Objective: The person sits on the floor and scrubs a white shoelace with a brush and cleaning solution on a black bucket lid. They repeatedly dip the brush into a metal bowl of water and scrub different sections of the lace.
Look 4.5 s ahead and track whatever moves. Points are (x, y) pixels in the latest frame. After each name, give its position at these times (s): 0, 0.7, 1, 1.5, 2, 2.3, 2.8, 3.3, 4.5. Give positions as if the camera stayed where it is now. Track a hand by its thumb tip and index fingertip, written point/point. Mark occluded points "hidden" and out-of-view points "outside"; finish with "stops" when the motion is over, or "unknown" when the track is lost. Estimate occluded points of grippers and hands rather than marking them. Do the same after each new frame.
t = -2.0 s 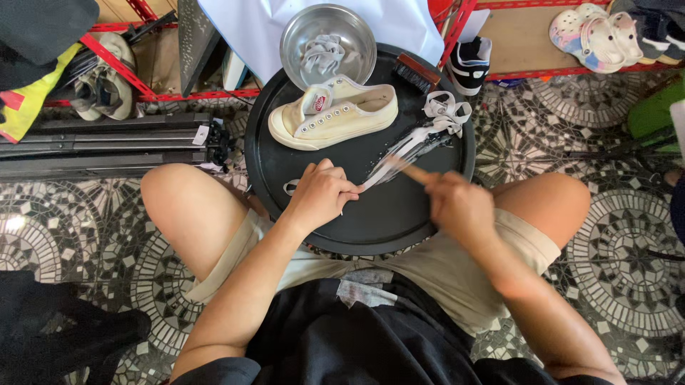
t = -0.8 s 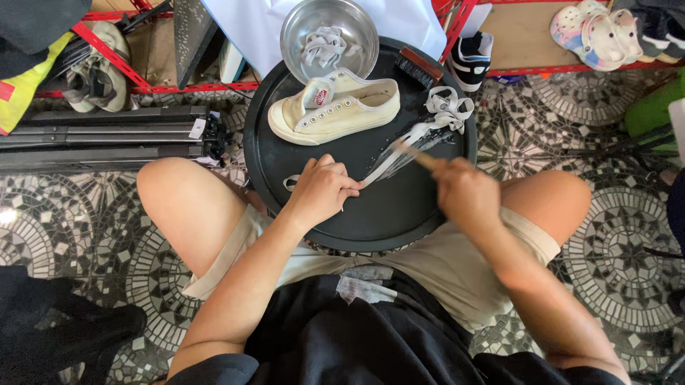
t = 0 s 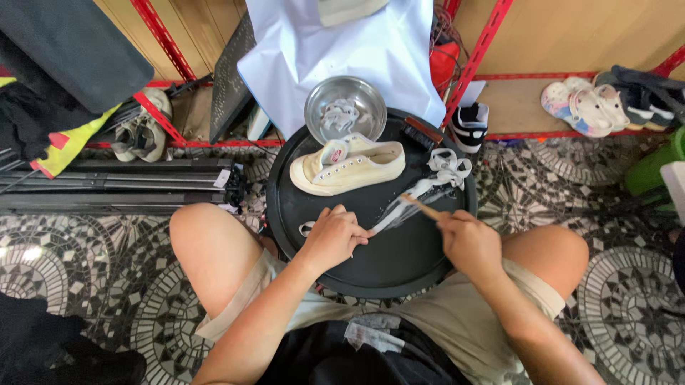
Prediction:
wooden toothbrush: (428, 211) (418, 220) (414, 225) (433, 209) (446, 197) (440, 206) (445, 202) (434, 206) (435, 210)
right hand: (442, 225)/(444, 234) (437, 239)/(442, 244) (436, 233)/(432, 240) (450, 222)/(448, 227) (461, 214)/(462, 221) (453, 220)/(458, 225) (460, 216)/(457, 221) (448, 220)/(454, 229) (448, 225)/(452, 231)

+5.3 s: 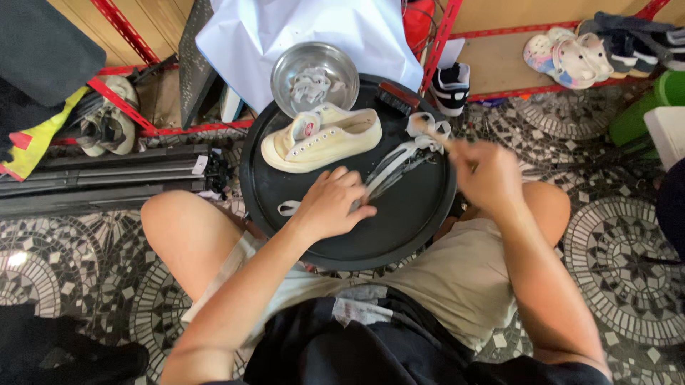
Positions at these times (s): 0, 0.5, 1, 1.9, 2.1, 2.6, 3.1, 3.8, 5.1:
wooden toothbrush: (443, 141) (473, 125) (483, 127) (405, 126) (407, 120) (410, 122) (413, 125) (414, 128) (421, 126)
white shoelace: (405, 153) (415, 140) (422, 137) (389, 173) (388, 173) (389, 174) stops
left hand: (375, 214)/(358, 207) (452, 181)/(426, 148) (457, 174)/(442, 155) (327, 208)/(324, 215) (328, 207)/(329, 210) (326, 211)/(318, 217) (311, 200)/(314, 200) (304, 205)/(301, 208) (301, 203)/(294, 210)
right hand: (455, 151)/(458, 160) (477, 149)/(479, 135) (492, 152)/(492, 141) (396, 169)/(418, 158) (394, 160)/(420, 154) (397, 165)/(423, 153) (401, 166)/(427, 154) (404, 165)/(428, 156) (408, 166)/(434, 155)

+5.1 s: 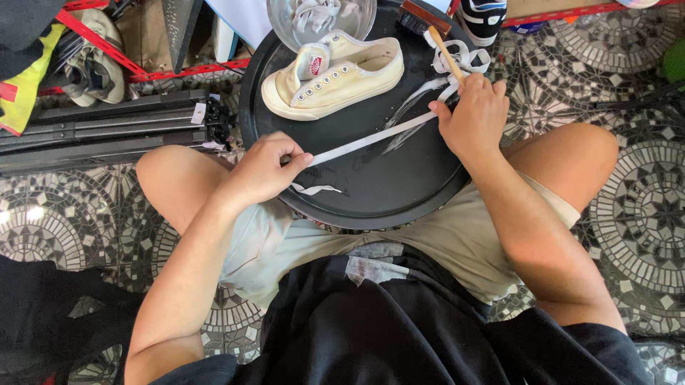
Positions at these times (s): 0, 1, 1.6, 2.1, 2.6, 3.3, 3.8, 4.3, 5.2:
wooden toothbrush: (449, 59) (455, 61) (467, 50) (450, 60) (456, 30) (449, 15) outside (356, 13) (364, 14)
white shoelace: (415, 122) (420, 118) (423, 119) (420, 121) (422, 110) (418, 107) stops
left hand: (308, 157)/(301, 165) (277, 132)/(282, 154) (270, 177)/(277, 184) (287, 187)/(286, 191) (294, 187)/(296, 185) (333, 170)/(326, 166) (350, 158)/(346, 155) (346, 162)/(342, 157) (345, 167)/(347, 158)
right hand: (432, 109)/(463, 95) (436, 107)/(469, 97) (447, 95)/(481, 85) (440, 108)/(462, 99) (463, 81)/(470, 71) (451, 48)/(468, 56) outside (373, 1)/outside (379, 0)/(375, 1)

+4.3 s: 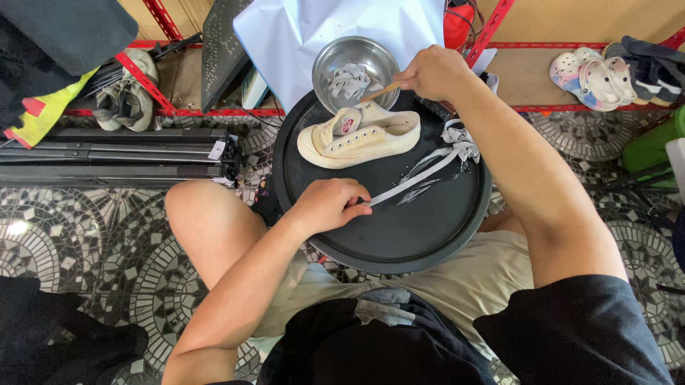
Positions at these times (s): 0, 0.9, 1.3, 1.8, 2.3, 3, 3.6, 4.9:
wooden toothbrush: (385, 90) (392, 91) (380, 90) (386, 80) (390, 94) (381, 91) (389, 84) (430, 189)
left hand: (370, 210)/(366, 205) (368, 214)/(369, 206) (371, 214)/(370, 207) (371, 215)/(371, 207) (373, 216)/(373, 209) (373, 215)/(377, 202) (377, 215)/(372, 202) (382, 213)/(386, 199)
right hand: (401, 83)/(395, 80) (406, 83)/(401, 83) (395, 86)/(391, 82) (402, 77)/(394, 71) (405, 86)/(402, 86) (398, 85)/(392, 84) (410, 85)/(407, 83) (448, 201)/(450, 201)

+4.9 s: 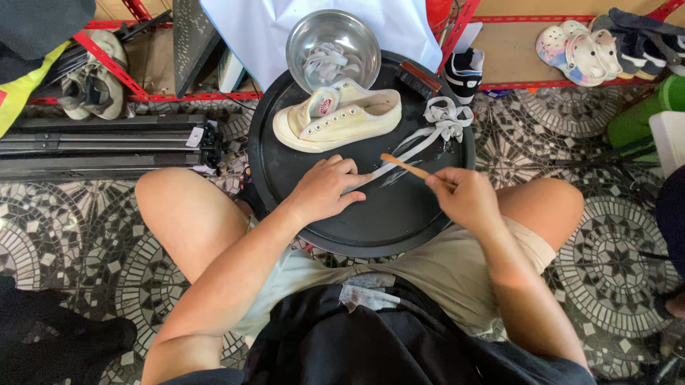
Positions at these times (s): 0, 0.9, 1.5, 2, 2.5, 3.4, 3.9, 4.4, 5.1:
wooden toothbrush: (413, 170) (418, 174) (411, 178) (422, 171) (422, 169) (409, 175) (428, 164) (427, 159) (435, 156)
left hand: (364, 196)/(368, 182) (365, 191)/(361, 193) stops
right hand: (431, 182)/(433, 182) (431, 184)/(440, 185) (427, 185)/(431, 189) (435, 181)/(442, 186) (434, 178)/(443, 186) (426, 182)/(430, 187) (443, 175)/(451, 183) (440, 169)/(451, 181) (447, 167)/(454, 175)

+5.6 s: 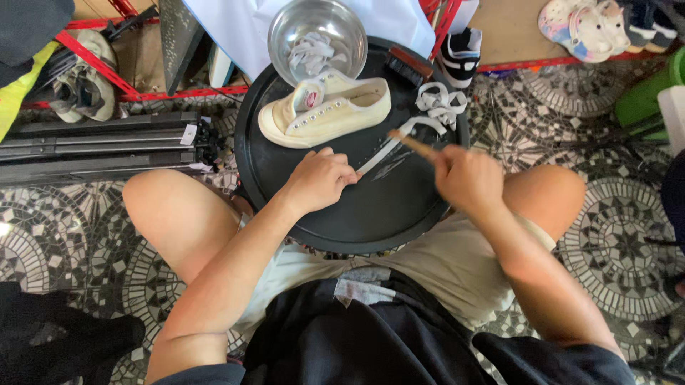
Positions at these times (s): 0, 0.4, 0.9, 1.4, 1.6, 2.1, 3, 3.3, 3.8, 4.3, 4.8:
wooden toothbrush: (420, 149) (422, 143) (395, 171) (409, 162) (413, 153) (398, 166) (429, 138) (406, 161) (395, 170) (413, 161) (436, 141)
right hand: (435, 159)/(446, 166) (439, 155)/(447, 161) (416, 176)/(419, 186) (423, 171)/(432, 176) (428, 162)/(438, 170) (415, 173)/(425, 180) (440, 149)/(453, 160) (419, 170)/(436, 180) (410, 178)/(420, 183) (428, 172)/(436, 177) (444, 150)/(458, 164)

